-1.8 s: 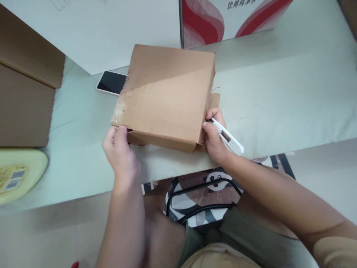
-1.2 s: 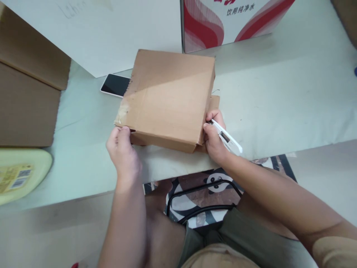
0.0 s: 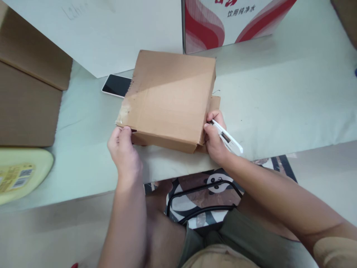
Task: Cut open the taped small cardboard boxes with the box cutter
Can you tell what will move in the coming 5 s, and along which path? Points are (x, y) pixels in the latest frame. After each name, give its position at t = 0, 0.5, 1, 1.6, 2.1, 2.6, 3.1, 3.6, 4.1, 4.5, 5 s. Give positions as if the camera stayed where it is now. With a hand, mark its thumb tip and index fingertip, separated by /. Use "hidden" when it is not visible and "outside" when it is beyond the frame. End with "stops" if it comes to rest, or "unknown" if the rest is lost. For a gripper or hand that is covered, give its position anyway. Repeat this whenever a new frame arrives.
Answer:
white box cutter: (226, 137) (227, 137) (227, 137) (228, 137) (228, 138) (228, 138) (228, 137) (227, 137) (226, 138) (225, 141) (245, 136)
left hand: (129, 128)/(129, 137) (130, 128)/(126, 139) (129, 129)/(123, 141) (128, 129)/(125, 140) (128, 129)/(127, 141) (128, 129)/(126, 141) (129, 129)/(129, 137) (129, 128)/(128, 138) (129, 127)/(127, 139) (121, 125)/(126, 124) (121, 124)/(123, 126)
right hand: (202, 126)/(209, 123) (202, 125)/(210, 122) (202, 125)/(209, 123) (202, 123)/(210, 123) (203, 125)/(209, 123) (203, 126)/(210, 122) (203, 125)/(210, 123) (202, 126)/(209, 123) (202, 126)/(209, 123) (203, 125)/(212, 123) (217, 115)/(224, 112)

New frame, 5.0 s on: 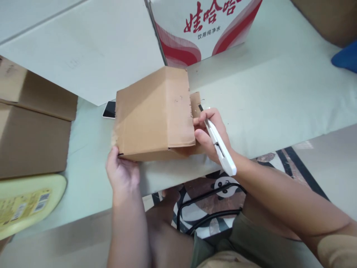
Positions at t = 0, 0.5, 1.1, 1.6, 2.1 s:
small brown cardboard box: (155, 116) (160, 117) (160, 117) (177, 115) (168, 111)
white box cutter: (219, 144) (223, 135) (224, 139) (239, 136) (268, 133)
right hand: (191, 130)/(201, 124) (198, 120)/(208, 119) (202, 128)/(209, 122) (220, 124)/(231, 117) (246, 117)/(258, 110)

